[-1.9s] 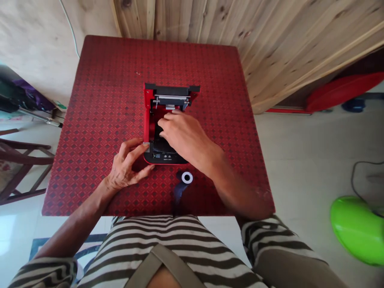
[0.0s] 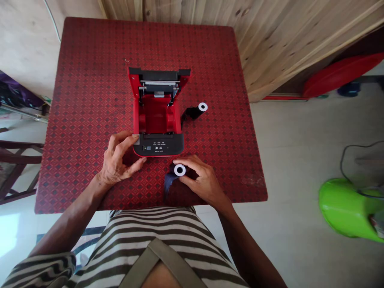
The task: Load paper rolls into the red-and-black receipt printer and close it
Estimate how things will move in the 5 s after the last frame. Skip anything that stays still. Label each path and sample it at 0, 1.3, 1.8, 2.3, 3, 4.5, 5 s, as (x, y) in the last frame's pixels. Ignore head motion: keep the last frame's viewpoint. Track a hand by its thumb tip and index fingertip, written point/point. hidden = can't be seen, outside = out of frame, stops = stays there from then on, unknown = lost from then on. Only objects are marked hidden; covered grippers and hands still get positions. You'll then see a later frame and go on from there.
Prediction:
red-and-black receipt printer with hinged lid: (158, 117) (158, 117) (158, 117) (159, 124) (157, 125) (158, 126) (158, 119)
dark paper roll with white end: (179, 170) (155, 123) stops
left hand: (145, 158)/(136, 136) (145, 159)/(137, 136) (125, 103)/(111, 47) (151, 170)/(153, 121) (153, 167)/(155, 131) (146, 159)/(138, 140) (147, 157)/(137, 140)
right hand: (179, 173)/(172, 166) (159, 119)/(151, 121) (153, 139)/(150, 140) (167, 145)/(158, 142) (167, 147)/(158, 141) (181, 139)/(173, 137) (181, 139)/(172, 135)

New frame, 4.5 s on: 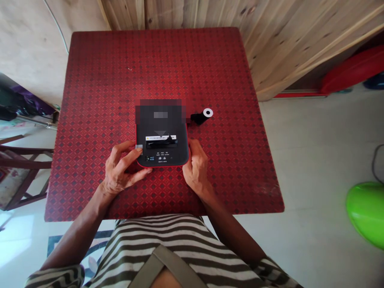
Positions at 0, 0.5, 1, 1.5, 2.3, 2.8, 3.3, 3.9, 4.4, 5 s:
red-and-black receipt printer with hinged lid: (162, 134) (162, 128) stops
dark paper roll with white end: (204, 116) (204, 116) (204, 116) (204, 116) (204, 116) (204, 117) (212, 173) (158, 131) (157, 132) (158, 135)
dark paper roll with white end: (158, 133) (158, 133) (158, 133) (158, 129) (191, 171) stops
left hand: (150, 168)/(141, 150) (151, 167)/(140, 150) (149, 167)/(140, 149) (149, 167)/(141, 148) (149, 166)/(139, 147) (149, 166)/(140, 147) (149, 167)/(140, 147) (149, 168)/(140, 149) (148, 169)/(141, 149) (149, 106)/(144, 60)
right hand: (186, 147)/(177, 144) (186, 147)/(176, 142) (163, 130)/(158, 132) (157, 130)/(154, 128) (190, 179)/(185, 166) (197, 122)/(200, 108) (204, 177)/(194, 144) (162, 130)/(155, 127) (162, 128)/(151, 129) (166, 148)/(158, 151)

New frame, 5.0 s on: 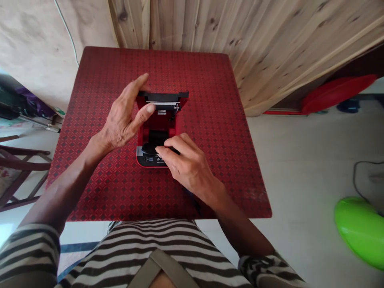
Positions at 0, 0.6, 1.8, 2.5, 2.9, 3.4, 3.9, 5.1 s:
dark paper roll with white end: (158, 138) (158, 138) (158, 138) (158, 138) (158, 138) (157, 134) (211, 115) (198, 120)
left hand: (153, 111)/(150, 75) (157, 179)/(161, 139) (151, 168)/(143, 149) (151, 168)/(141, 151) (150, 168)/(142, 149) stops
right hand: (165, 150)/(157, 152) (165, 156)/(156, 153) (179, 139)/(177, 143) (178, 142)/(176, 144) (186, 134)/(182, 132) (158, 130)/(155, 135) (202, 119)/(206, 109) (184, 180)/(179, 172)

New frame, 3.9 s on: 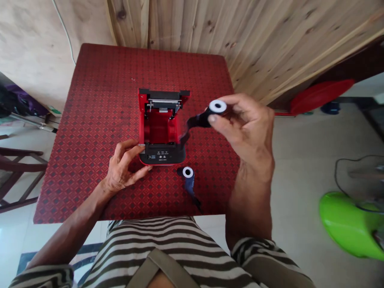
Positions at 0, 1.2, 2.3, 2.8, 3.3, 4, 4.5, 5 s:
dark paper roll with white end: (212, 113) (197, 119) stops
dark paper roll with white end: (187, 173) (185, 172) (159, 132) (159, 136) (159, 136) hidden hidden hidden
left hand: (151, 165)/(144, 146) (151, 166)/(144, 145) (151, 167)/(145, 145) (146, 164)/(139, 135) (163, 126)/(158, 94) (160, 173)/(162, 138) (162, 171)/(160, 139) (150, 165)/(145, 148)
right hand: (203, 117)/(207, 107) (185, 178)/(179, 170) (161, 132)/(157, 133) (163, 147)/(156, 151) (172, 152)/(160, 153) (170, 153)/(165, 150) (174, 156)/(170, 146) (185, 148)/(175, 142)

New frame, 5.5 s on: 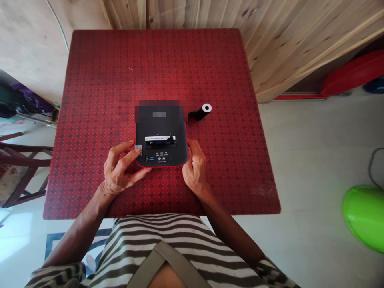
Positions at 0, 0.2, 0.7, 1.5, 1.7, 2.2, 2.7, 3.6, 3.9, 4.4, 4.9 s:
dark paper roll with white end: (203, 111) (203, 111) (203, 111) (203, 111) (203, 111) (203, 111) (203, 111) (239, 172) (158, 131) (158, 129) (153, 138)
dark paper roll with white end: hidden hidden hidden (156, 128) (155, 130) (222, 153) (190, 166) stops
left hand: (150, 167)/(140, 150) (150, 166)/(139, 150) (151, 166)/(140, 150) (149, 166)/(140, 149) (149, 166)/(140, 149) (149, 166)/(139, 148) (149, 165)/(139, 148) (149, 166)/(140, 148) (149, 167)/(141, 148) (149, 167)/(141, 149) (143, 166)/(133, 144)
right hand: (186, 147)/(176, 140) (187, 147)/(176, 141) (187, 147)/(176, 142) (157, 124)/(152, 127) (156, 126)/(152, 128) (210, 163)/(213, 147) (193, 168)/(193, 152) (219, 166)/(192, 146) (163, 132)/(154, 132) (159, 128)/(153, 128) (154, 152)/(147, 140)

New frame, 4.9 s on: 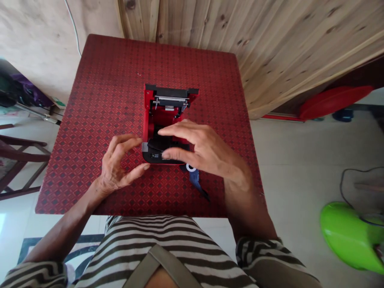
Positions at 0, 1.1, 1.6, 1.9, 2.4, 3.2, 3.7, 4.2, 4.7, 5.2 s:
red-and-black receipt printer with hinged lid: (167, 126) (166, 134) (166, 135) (166, 135) (166, 135) (166, 135) (166, 135) (165, 134) (168, 127) (168, 127)
left hand: (148, 162)/(142, 139) (162, 173)/(167, 137) (157, 170)/(155, 136) (150, 164)/(146, 144) stops
right hand: (161, 148)/(154, 137) (173, 151)/(165, 152) (193, 143)/(190, 142) (186, 139)/(183, 137) (180, 140)/(178, 141) (181, 143)/(178, 143) (180, 142)/(177, 142) (181, 143)/(177, 142) (189, 135)/(184, 133) (162, 129)/(158, 129)

